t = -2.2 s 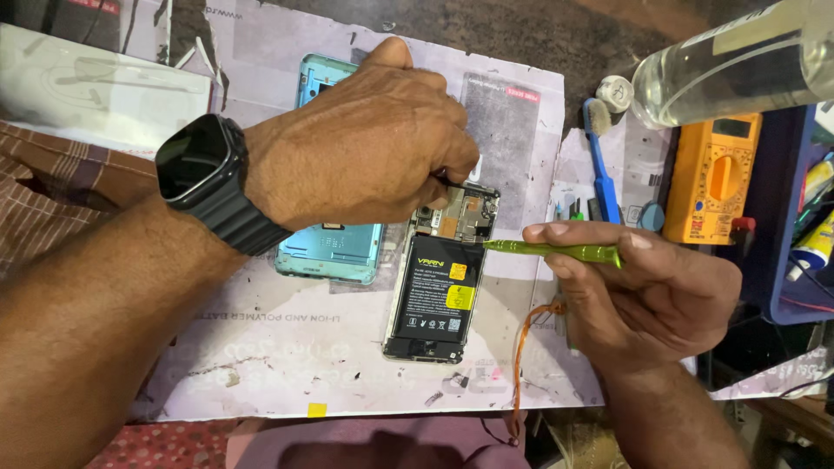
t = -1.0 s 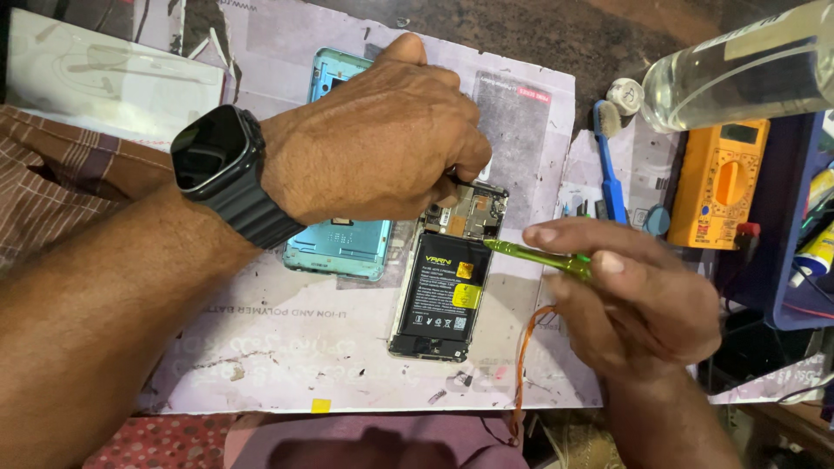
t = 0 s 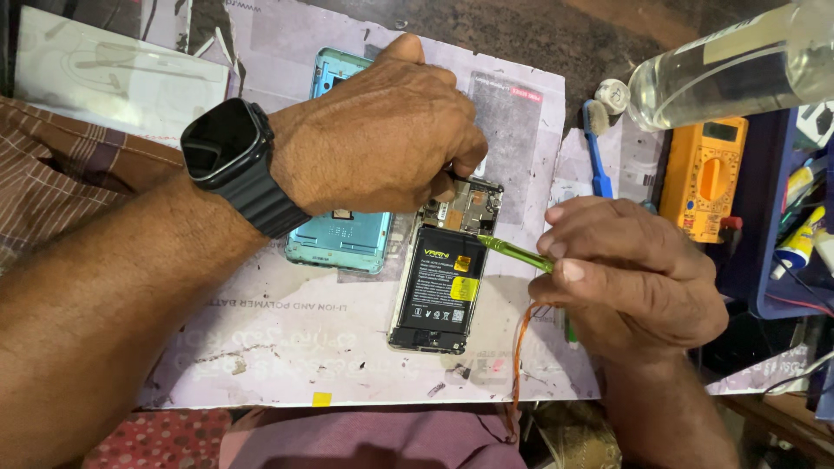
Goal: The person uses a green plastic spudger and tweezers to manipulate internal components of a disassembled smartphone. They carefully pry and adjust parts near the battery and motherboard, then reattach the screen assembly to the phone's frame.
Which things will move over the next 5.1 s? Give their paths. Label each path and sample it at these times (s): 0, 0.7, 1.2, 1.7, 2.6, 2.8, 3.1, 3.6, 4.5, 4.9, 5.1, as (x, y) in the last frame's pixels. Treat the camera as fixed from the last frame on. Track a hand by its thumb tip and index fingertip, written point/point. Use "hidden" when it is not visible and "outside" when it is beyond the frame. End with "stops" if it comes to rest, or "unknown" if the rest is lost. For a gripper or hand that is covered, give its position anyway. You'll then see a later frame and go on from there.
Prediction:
yellow-green precision screwdriver: (520, 254) (529, 248) (531, 244) (529, 241) (531, 238) (530, 239) (533, 238) (534, 236) (539, 232) (550, 232) (603, 200)
left hand: (434, 189)/(439, 181) (437, 190)/(449, 182) (440, 187)/(450, 177) (439, 184)/(447, 176) (440, 185)/(448, 176) (440, 183)/(447, 176) (444, 184)/(452, 175) (445, 185)/(456, 175) (444, 183)/(452, 174) (445, 186)/(454, 173) (461, 185)/(487, 174)
right hand: (529, 295)/(562, 266) (546, 264)/(572, 250) (538, 252)/(569, 239) (550, 256)/(570, 243) (558, 250)/(577, 233) (553, 247)/(570, 238) (553, 250)/(579, 232) (563, 247)/(584, 226) (558, 235)/(584, 217) (578, 238)/(613, 216) (634, 211)/(691, 186)

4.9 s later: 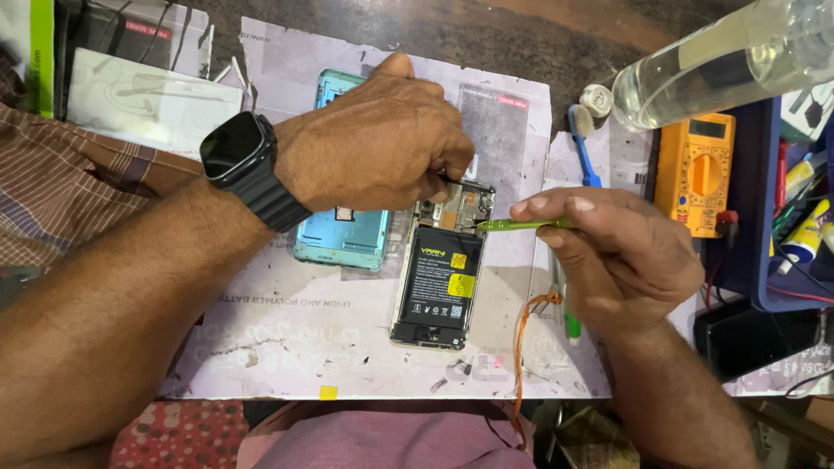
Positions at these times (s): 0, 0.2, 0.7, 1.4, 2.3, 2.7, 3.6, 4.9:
yellow-green precision screwdriver: (525, 224) (572, 194) (583, 176) (589, 165) (555, 209) (398, 200) (398, 157) (407, 173)
fingerprint sensor with flex cable: (344, 214) (344, 214) (344, 214) (344, 214) (344, 214) (344, 214) (335, 190) (324, 186)
left hand: (435, 196)/(442, 184) (447, 192)/(469, 180) (473, 220)/(462, 202) (303, 160)/(310, 167) (282, 94)/(274, 86) (291, 66)/(283, 63) (301, 59)/(290, 59) (317, 61)/(303, 62)
right hand: (553, 230)/(575, 203) (602, 203)/(645, 175) (611, 184)/(656, 147) (624, 163)/(664, 144) (599, 209)/(625, 170) (438, 202)/(439, 170) (425, 151)/(446, 123) (435, 167)/(455, 133)

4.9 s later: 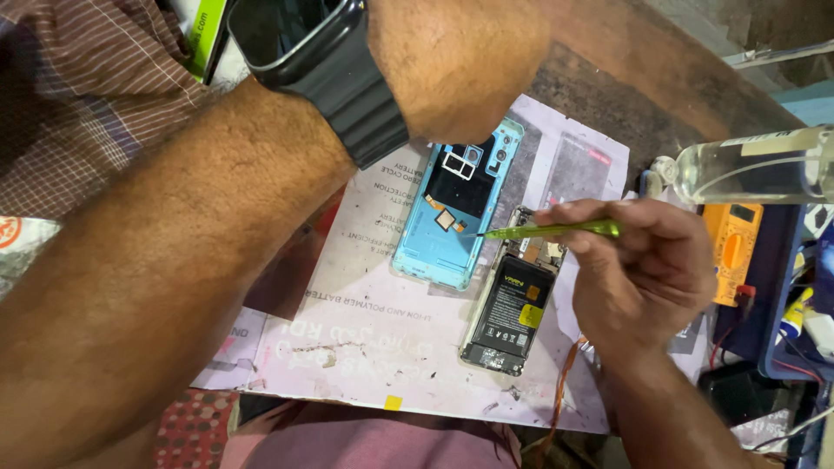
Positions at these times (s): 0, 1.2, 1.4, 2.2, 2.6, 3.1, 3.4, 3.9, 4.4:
yellow-green precision screwdriver: (550, 231) (725, 290) (692, 294) (644, 276) (647, 270) (657, 273) (637, 261) (723, 324) (567, 317)
green utility knife: (618, 325) (618, 325) (618, 325) (618, 325) (618, 325) (618, 325) (618, 325) (618, 325) (620, 289)
left hand: (493, 108)/(476, 104) (495, 142)/(474, 140) (481, 153)/(461, 151) (426, 191)/(427, 185) (482, 198)/(475, 181) (523, 226)/(535, 218) (523, 233)/(543, 219) (523, 237)/(545, 231) (518, 232)/(543, 226)
right hand: (580, 232)/(617, 210) (796, 297)/(831, 274) (733, 294)/(774, 280) (679, 265)/(712, 256) (691, 260)/(719, 252) (689, 274)/(727, 260) (666, 260)/(706, 247) (753, 295)/(768, 285) (598, 291)/(614, 275)

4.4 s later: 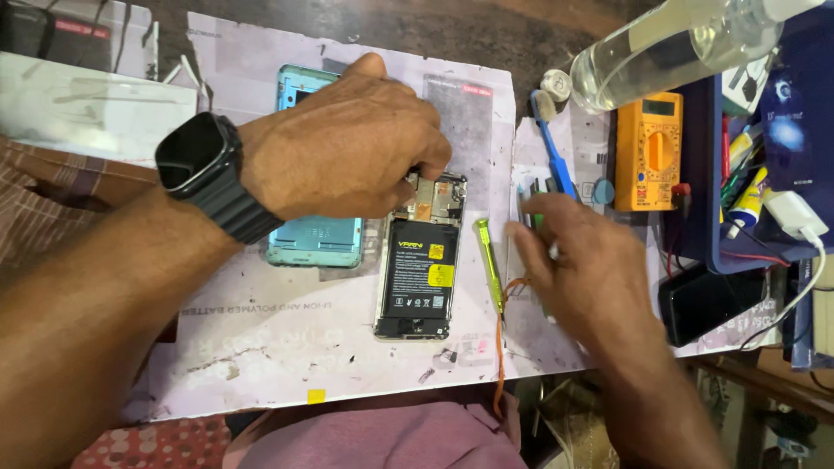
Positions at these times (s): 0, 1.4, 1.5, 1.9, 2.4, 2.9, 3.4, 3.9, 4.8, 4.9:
green utility knife: (538, 221) (553, 181) (543, 181) (535, 175) (533, 180) (528, 178) (529, 178) (530, 181) (529, 174) (529, 173)
left hand: (399, 195)/(423, 181) (399, 203)/(416, 185) (400, 201)/(420, 182) (389, 199)/(414, 185) (396, 208)/(419, 186) (397, 207)/(415, 187) (395, 204)/(414, 188) (394, 203)/(419, 184) (399, 202)/(420, 190) (405, 204)/(414, 202)
right hand: (514, 231)/(527, 210) (514, 196)/(515, 178) (508, 193)/(508, 177) (509, 194)/(500, 176) (515, 194)/(500, 181) (517, 189)/(499, 180) (517, 187)/(501, 177) (513, 193)/(501, 185) (514, 185)/(500, 174) (516, 185)/(500, 174)

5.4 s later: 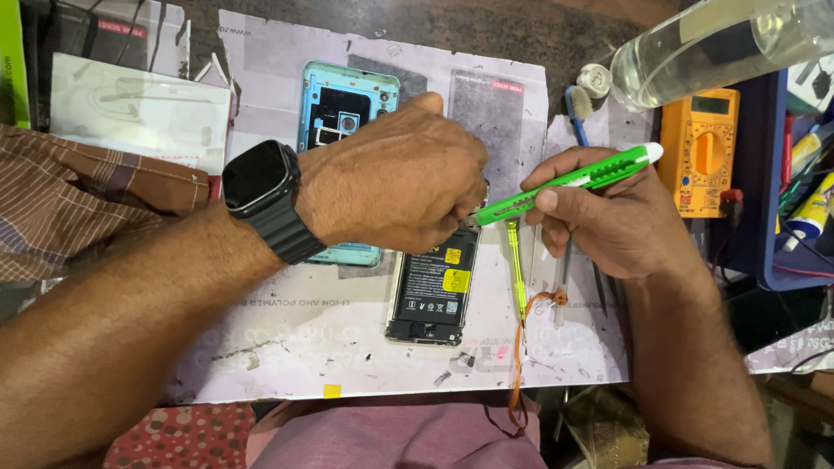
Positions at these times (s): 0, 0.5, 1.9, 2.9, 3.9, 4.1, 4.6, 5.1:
yellow-green precision screwdriver: (516, 267) (516, 267) (516, 267) (516, 267) (516, 267) (516, 267) (565, 220) (566, 219)
green utility knife: (567, 184) (601, 171) (551, 190) (630, 233) (555, 254) (567, 265) (581, 254) (587, 257)
light blue phone back cover: (345, 130) (345, 130) (345, 130) (345, 130) (345, 130) (312, 100) (297, 99) (297, 113)
orange cord: (516, 345) (516, 345) (516, 345) (516, 345) (516, 345) (516, 345) (521, 357) (509, 380)
left hand: (447, 220)/(444, 221) (441, 229)/(437, 222) (447, 157)/(436, 150) (481, 32)/(453, 35) (392, 248)/(427, 183) (379, 239)/(398, 181) (382, 263)/(401, 180) (420, 288)/(411, 180)
right hand: (550, 196)/(534, 187) (580, 182)/(564, 173) (491, 233)/(528, 206) (574, 253)/(581, 206) (566, 263)/(546, 238) (547, 267)/(558, 249) (557, 248)/(580, 242) (557, 268)/(560, 242)

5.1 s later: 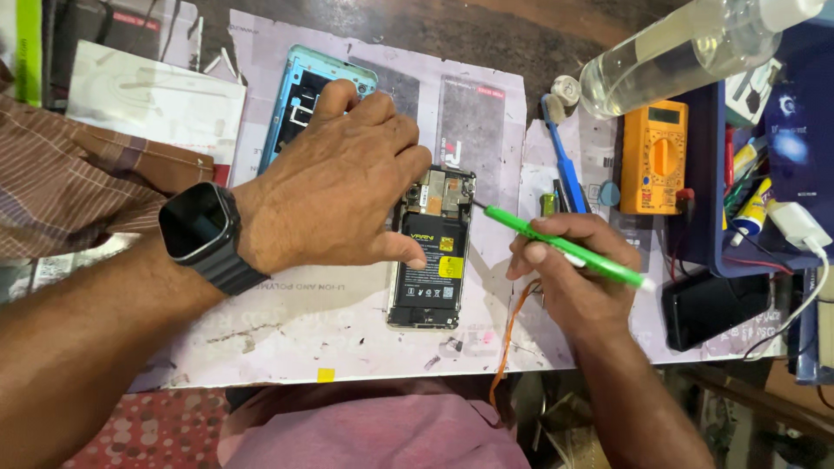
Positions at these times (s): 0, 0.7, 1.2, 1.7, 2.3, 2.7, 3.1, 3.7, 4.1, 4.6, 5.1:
green utility knife: (563, 245) (499, 268) (493, 235) (493, 235) (493, 235) (503, 274) (536, 225) (650, 286) (563, 298) (553, 294) (503, 287)
opened smartphone with exposed battery: (433, 248) (439, 246) (448, 258) (448, 265) (458, 263) (452, 218) (453, 216) (451, 223) (458, 226) (453, 222) (443, 211)
light blue phone back cover: (306, 111) (317, 147) stops
left hand: (415, 270)/(406, 172) (425, 264)/(424, 171) (443, 245)/(413, 200) (449, 277)/(391, 199) (462, 267)/(436, 242) (460, 206)/(452, 182) (458, 216)/(468, 172) (454, 224)/(460, 182) (458, 232)/(458, 188) (454, 227)/(450, 184) (451, 213)/(451, 163)
right hand: (537, 251)/(538, 227) (515, 274)/(500, 257) (487, 298)/(493, 280) (455, 307)/(470, 277) (473, 319)/(480, 287) (505, 273)/(534, 221) (551, 253)/(560, 235) (670, 264)/(644, 222) (550, 279)/(564, 259) (545, 279)/(565, 268) (506, 296)/(509, 270)

